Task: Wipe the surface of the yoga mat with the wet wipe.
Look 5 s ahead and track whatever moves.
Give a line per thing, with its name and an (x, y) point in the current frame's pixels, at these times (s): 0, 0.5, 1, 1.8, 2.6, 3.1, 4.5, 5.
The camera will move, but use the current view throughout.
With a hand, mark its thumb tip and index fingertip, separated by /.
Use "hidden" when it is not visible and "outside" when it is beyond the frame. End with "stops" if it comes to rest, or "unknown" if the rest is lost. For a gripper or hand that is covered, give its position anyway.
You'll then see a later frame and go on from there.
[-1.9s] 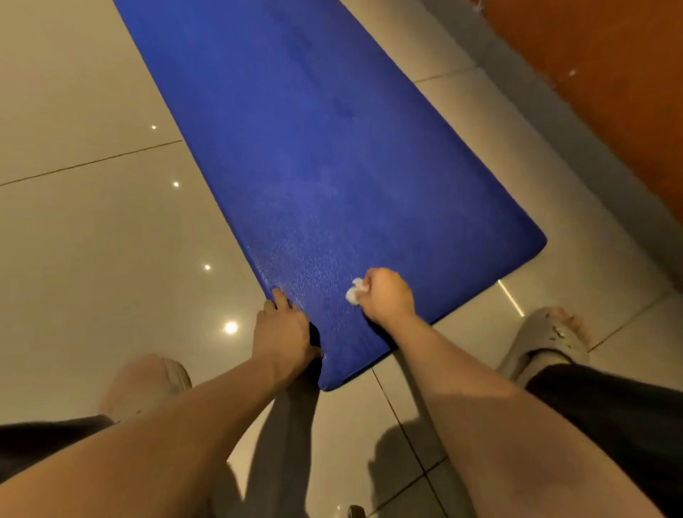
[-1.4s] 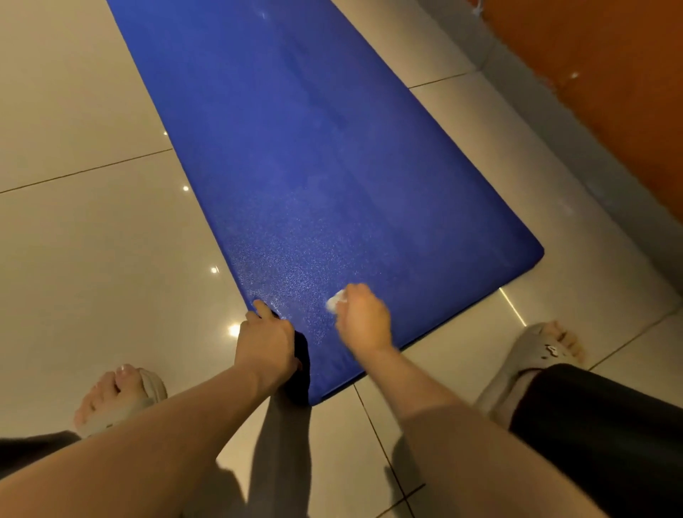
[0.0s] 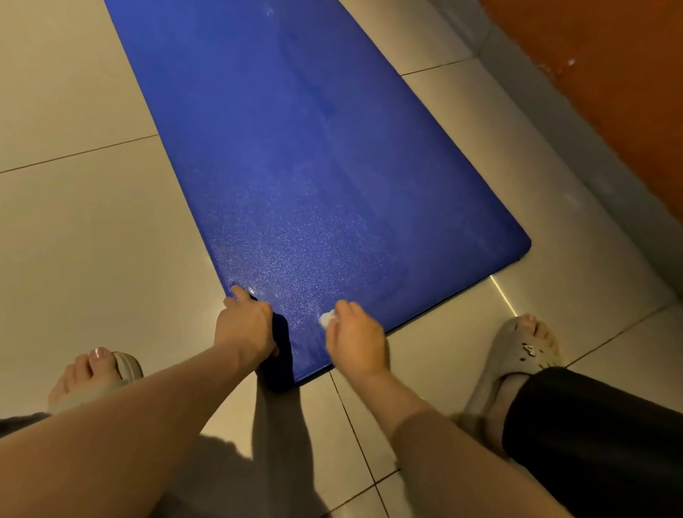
crumpled white wet wipe: (328, 319) (395, 286) (419, 286) (407, 302) (307, 359) (304, 345) (286, 378) (252, 318)
left hand: (280, 346)/(259, 306) (281, 348)/(257, 305) (280, 349)/(257, 305) (280, 349)/(257, 305) (277, 347)/(256, 306) (249, 349)/(230, 303) (261, 335)/(245, 337) (250, 348)/(251, 355)
right hand: (333, 316)/(339, 313) (399, 284)/(406, 285) (423, 289)/(427, 283) (410, 301)/(415, 300) (313, 353)/(316, 349) (314, 342)/(316, 339) (289, 373)/(296, 374) (260, 305)/(267, 310)

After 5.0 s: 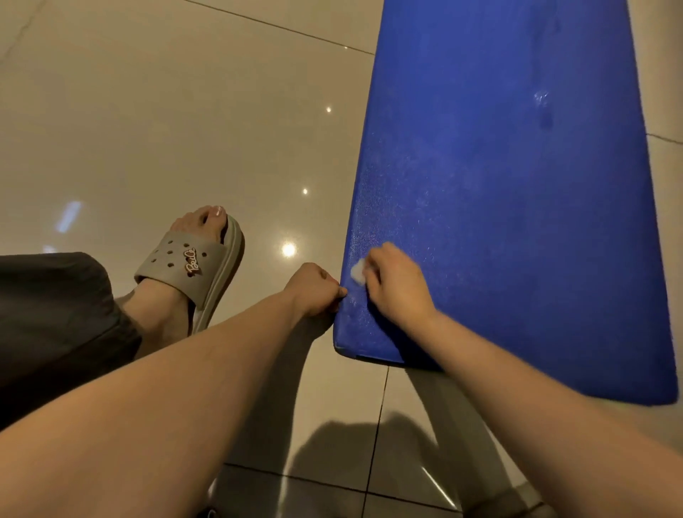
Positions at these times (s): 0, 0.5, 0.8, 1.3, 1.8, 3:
crumpled white wet wipe: (359, 271) (354, 232) (346, 318) (331, 340) (333, 341) (394, 336)
left hand: (336, 294)/(333, 301) (327, 268)/(336, 290) (317, 260)/(333, 284) (322, 218)/(325, 239) (330, 246)/(337, 258) (371, 275)/(353, 276)
right hand: (372, 265)/(376, 274) (365, 222)/(363, 228) (350, 313)/(353, 315) (334, 338)/(338, 332) (341, 347)/(340, 337) (403, 339)/(407, 342)

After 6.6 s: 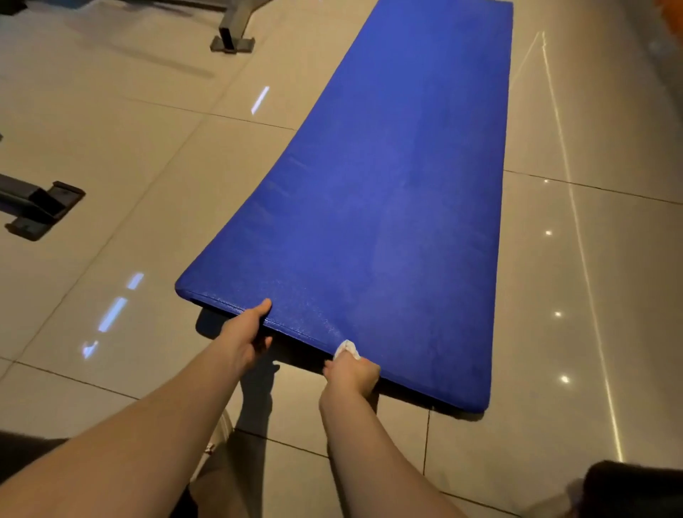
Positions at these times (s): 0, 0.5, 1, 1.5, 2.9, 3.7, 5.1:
blue yoga mat: (403, 144) (390, 144) (388, 152) (384, 165) (373, 158) (361, 159) (304, 144)
crumpled white wet wipe: (346, 349) (352, 383) (353, 382) (317, 361) (425, 406) (397, 432) (362, 372)
left hand: (272, 298)/(266, 306) (236, 315)/(228, 322) (276, 338)/(247, 336) (301, 362)/(273, 296) (237, 327)/(223, 339) (206, 338)/(192, 348) (187, 314)/(177, 326)
right hand: (343, 345)/(342, 352) (353, 372)/(358, 387) (358, 369)/(356, 388) (326, 358)/(329, 356) (430, 398)/(434, 411) (408, 423)/(406, 428) (365, 368)/(369, 371)

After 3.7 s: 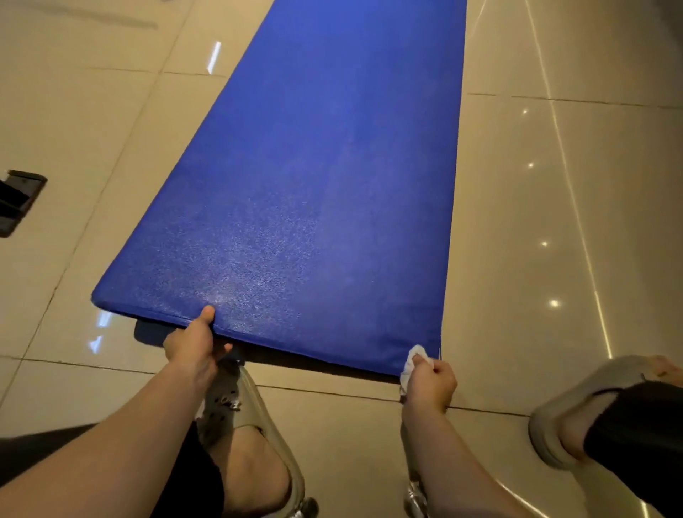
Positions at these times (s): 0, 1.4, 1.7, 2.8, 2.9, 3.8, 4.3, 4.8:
blue yoga mat: (341, 96) (271, 90) (271, 89) (294, 99) stops
crumpled white wet wipe: (413, 364) (372, 316) (396, 320) (404, 238) (402, 235) (396, 261) (393, 286) (380, 277)
left hand: (213, 307)/(201, 319) (188, 289)/(180, 302) (206, 298)/(176, 314) (308, 312)/(239, 266) stops
right hand: (422, 355)/(420, 359) (374, 312)/(378, 314) (395, 316)/(401, 321) (412, 232)/(411, 234) (405, 229)/(408, 233) (397, 258)/(398, 258) (391, 283)/(391, 283) (383, 279)/(389, 280)

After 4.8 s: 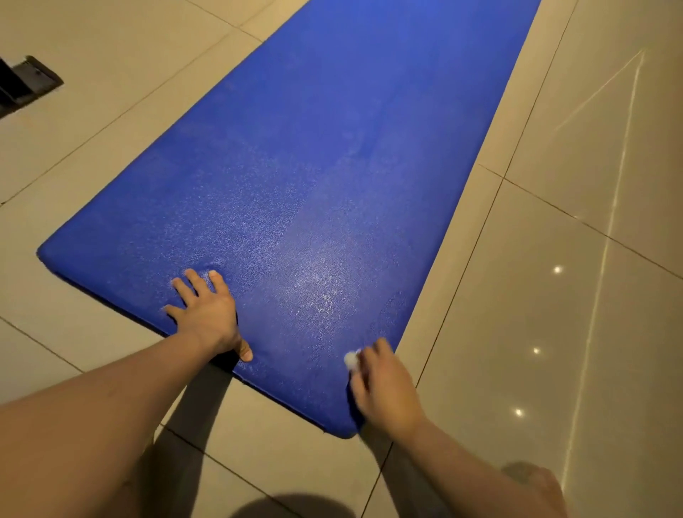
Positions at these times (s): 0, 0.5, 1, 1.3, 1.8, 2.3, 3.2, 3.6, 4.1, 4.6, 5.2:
crumpled white wet wipe: (352, 361) (363, 323) (382, 292) (308, 375) (339, 311) (337, 293) (266, 360) (319, 285) (316, 280) (268, 302) (263, 291)
left hand: (260, 360)/(209, 272) (258, 360)/(210, 273) (257, 359)/(209, 272) (258, 359)/(209, 272) (258, 358)/(210, 272) (259, 357)/(210, 272) (218, 340)/(190, 259) (219, 343)/(184, 260) stops
right hand: (354, 366)/(360, 369) (367, 323)/(373, 335) (385, 294)/(389, 290) (312, 383)/(315, 378) (343, 315)/(346, 315) (341, 299)/(341, 294) (270, 364)/(274, 358) (328, 282)/(331, 276) (327, 284)/(324, 273) (276, 312)/(274, 301) (265, 295)/(270, 290)

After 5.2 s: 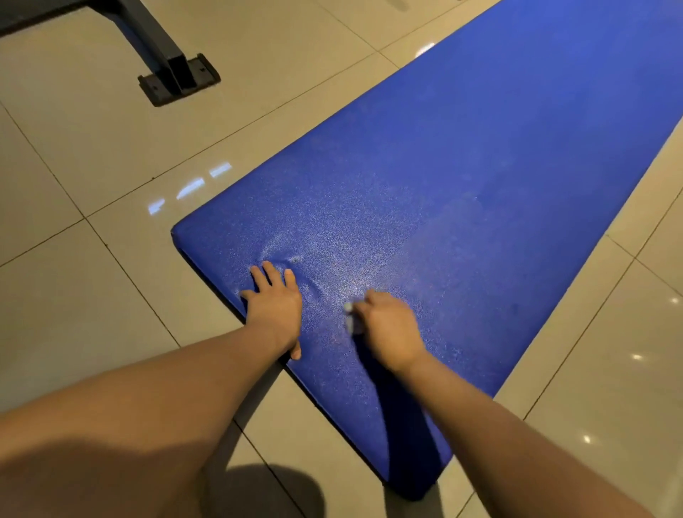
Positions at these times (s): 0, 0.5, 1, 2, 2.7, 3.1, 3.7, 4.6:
crumpled white wet wipe: (352, 317) (313, 338) (375, 276) (357, 293) (366, 290) (429, 238) (435, 250) (431, 284)
left hand: (300, 358)/(283, 267) (300, 357)/(282, 266) (300, 358)/(282, 266) (297, 358)/(282, 265) (361, 297)/(364, 302) (424, 244)/(430, 246) (432, 260)/(427, 253) (430, 285)/(424, 291)
right hand: (353, 321)/(359, 318) (322, 356)/(320, 346) (382, 285)/(383, 283) (367, 299)/(373, 299) (463, 280)/(449, 209) (460, 279)/(446, 208) (461, 278)/(448, 209) (486, 281)/(453, 211)

